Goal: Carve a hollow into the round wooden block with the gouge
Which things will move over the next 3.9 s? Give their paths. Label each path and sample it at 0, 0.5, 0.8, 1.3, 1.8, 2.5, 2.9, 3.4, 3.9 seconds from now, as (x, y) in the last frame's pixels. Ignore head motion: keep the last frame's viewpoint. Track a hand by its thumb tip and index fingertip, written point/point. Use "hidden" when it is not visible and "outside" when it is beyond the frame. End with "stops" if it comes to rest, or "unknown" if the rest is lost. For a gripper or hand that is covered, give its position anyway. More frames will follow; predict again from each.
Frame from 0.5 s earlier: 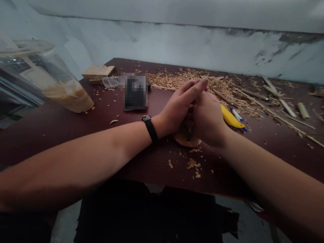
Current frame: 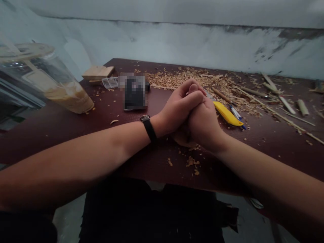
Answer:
wood carving gouge: (190, 123) (191, 122) (191, 122) (190, 126) (190, 124) (188, 127) (190, 129) (191, 132) (188, 124)
left hand: (203, 94)/(202, 98) (199, 99)/(197, 102) (201, 81)/(197, 89) (206, 78)/(205, 79) (202, 73)/(203, 83) (194, 86)/(191, 97) (196, 93)/(195, 98) (204, 88)/(198, 99) (210, 78)/(201, 94)
right hand: (182, 90)/(187, 101) (176, 99)/(186, 108) (186, 79)/(191, 98) (193, 76)/(191, 89) (188, 76)/(190, 93) (181, 90)/(183, 97) (180, 97)/(182, 101) (183, 95)/(190, 104) (182, 84)/(187, 95)

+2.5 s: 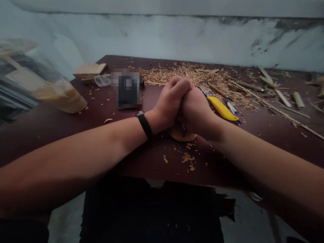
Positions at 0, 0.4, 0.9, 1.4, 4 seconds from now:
left hand: (188, 82)/(185, 93) (190, 89)/(189, 94) (198, 84)/(193, 96) (204, 73)/(195, 91) unknown
right hand: (175, 87)/(177, 94) (174, 94)/(177, 98) (177, 92)/(185, 101) (176, 80)/(181, 91) (181, 74)/(187, 96)

